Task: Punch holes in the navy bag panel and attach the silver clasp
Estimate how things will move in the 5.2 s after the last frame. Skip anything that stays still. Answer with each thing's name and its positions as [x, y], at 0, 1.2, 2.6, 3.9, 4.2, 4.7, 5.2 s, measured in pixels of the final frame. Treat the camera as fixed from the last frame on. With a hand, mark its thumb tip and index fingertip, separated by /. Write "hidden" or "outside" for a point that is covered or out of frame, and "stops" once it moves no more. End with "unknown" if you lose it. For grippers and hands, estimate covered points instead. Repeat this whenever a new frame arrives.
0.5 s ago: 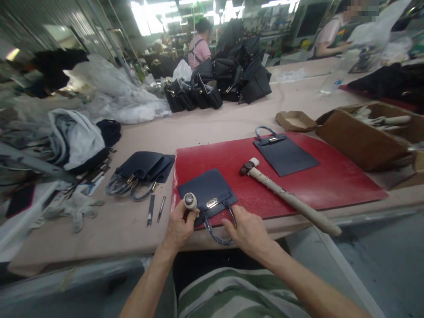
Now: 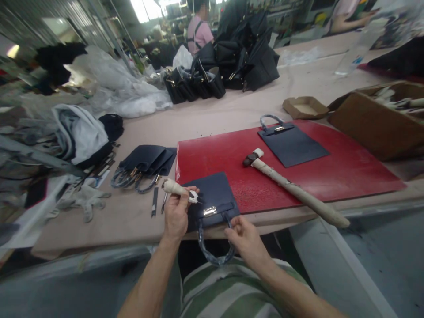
navy bag panel with handles: [211, 202] [210, 212] [206, 212] stops
tape-wrapped pronged punch: [180, 190] [199, 198] [200, 196] [195, 200] [197, 197] [198, 197] [202, 194]
left hand: [189, 191]/[190, 190] [207, 202]/[209, 199] [207, 200]/[211, 197] [202, 206]/[207, 201] [205, 202]/[209, 199] [207, 201]/[210, 198] [211, 199]/[212, 196]
right hand: [226, 227]/[230, 228] [224, 226]/[222, 232] [222, 226]/[219, 229] [219, 231]/[218, 234] [218, 229]/[219, 234] [218, 227]/[219, 234] [218, 220]/[220, 228]

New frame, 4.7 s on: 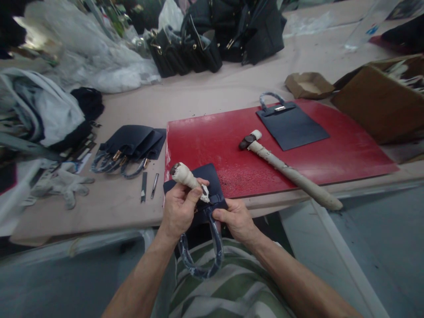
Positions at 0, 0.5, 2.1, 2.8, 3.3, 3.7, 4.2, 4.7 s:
navy bag panel with handles: [196, 197] [197, 195] [185, 181] [185, 181] [185, 181] [185, 181] [187, 186] [185, 185]
tape-wrapped pronged punch: [190, 181] [194, 177] [203, 173] [202, 169] [176, 169] [156, 168] [132, 168] [114, 191]
left hand: [200, 185]/[204, 182] [204, 184]/[206, 180] [206, 179]/[207, 178] [210, 179]/[210, 178] unknown
right hand: [212, 212]/[213, 219] [213, 205]/[214, 212] [272, 154]/[272, 160] unknown

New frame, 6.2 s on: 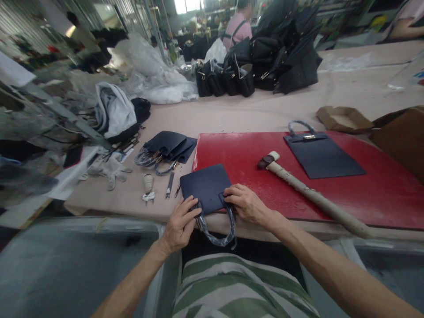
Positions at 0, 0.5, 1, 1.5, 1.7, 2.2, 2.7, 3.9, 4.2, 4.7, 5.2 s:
navy bag panel with handles: [207, 191] [212, 191] [212, 192] [220, 190] [221, 191] [222, 189] stops
flat dark metal chisel: [170, 185] [170, 185] [170, 185] [170, 185] [170, 185] [170, 185] [170, 185] [186, 181] [187, 184] [191, 184] [199, 182]
left hand: [191, 219]/[202, 212] [195, 199]/[188, 194] [192, 209]/[187, 211] [203, 207]/[198, 205] [203, 207]/[197, 206] [200, 204]/[198, 207] [159, 180]/[159, 181] [189, 180]/[186, 180] [187, 185]/[187, 181] [189, 184]/[190, 180] [204, 184]/[200, 182]
right hand: [231, 201]/[224, 203] [231, 210]/[228, 201] [232, 212]/[229, 202] [236, 208]/[236, 197] [237, 208]/[236, 198] [232, 207]/[232, 195] [232, 202]/[234, 194] [232, 207]/[233, 195] stops

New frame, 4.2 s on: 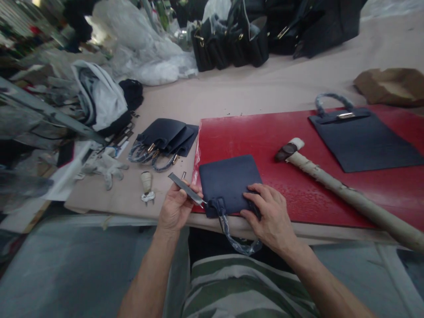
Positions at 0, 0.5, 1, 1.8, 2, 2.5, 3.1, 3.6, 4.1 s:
flat dark metal chisel: [187, 189] [192, 188] [203, 184] [213, 191] [212, 191] [215, 193] [220, 191] [221, 191] [226, 193]
left hand: [187, 191]/[188, 184] [189, 189]/[191, 183] [208, 186]/[204, 182] [217, 192]/[214, 188] [217, 193]/[213, 190] [220, 196]/[219, 190] [223, 195]/[224, 188] [227, 197]/[228, 191] [230, 199]/[233, 193]
right hand: [244, 209]/[245, 196] [244, 209]/[245, 196] [245, 209]/[245, 197] [244, 210]/[245, 197] [244, 211]/[245, 196] [243, 210]/[245, 196] [244, 210]/[245, 196] [247, 212]/[249, 196] [314, 180]/[319, 171]

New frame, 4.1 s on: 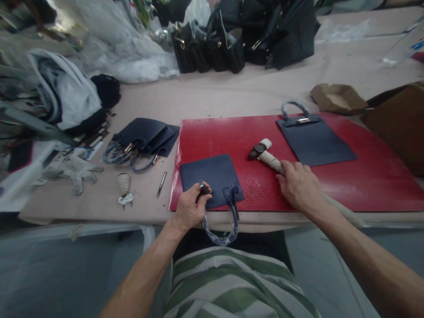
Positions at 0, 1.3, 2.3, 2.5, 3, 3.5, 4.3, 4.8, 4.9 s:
tape-wrapped hammer: [301, 183] [269, 195] [246, 189] [247, 189] [248, 188] [247, 189] [251, 189] [284, 194] [285, 195]
flat dark metal chisel: [204, 189] [205, 192] [202, 194] [197, 188] [201, 189] [203, 189] [210, 185] [214, 185] [215, 187]
right hand: [279, 174]/[283, 166] [252, 196]/[266, 198] [231, 183]/[239, 178] [232, 183]/[240, 178] [233, 183]/[240, 179] [232, 183]/[239, 179] [236, 182]/[240, 181] [272, 196]/[280, 201] [273, 197]/[282, 204]

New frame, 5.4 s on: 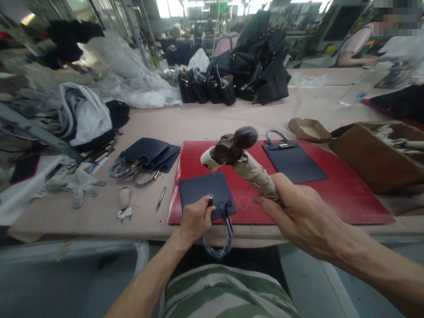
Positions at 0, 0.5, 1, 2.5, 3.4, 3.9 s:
tape-wrapped hammer: [275, 194] [270, 194] [270, 202] stops
flat dark metal chisel: [211, 200] [211, 200] [190, 189] [153, 199] stops
thin silver hole punch: [160, 199] [160, 199] [160, 199] [200, 194] [202, 200] [204, 206]
left hand: [212, 207]/[213, 203] [212, 206]/[213, 203] [198, 192]/[193, 192] [207, 198]/[202, 195] [205, 202]/[205, 201] [207, 207]/[211, 205]
right hand: [258, 198]/[268, 202] [260, 193]/[262, 192] [217, 215]/[215, 197] stops

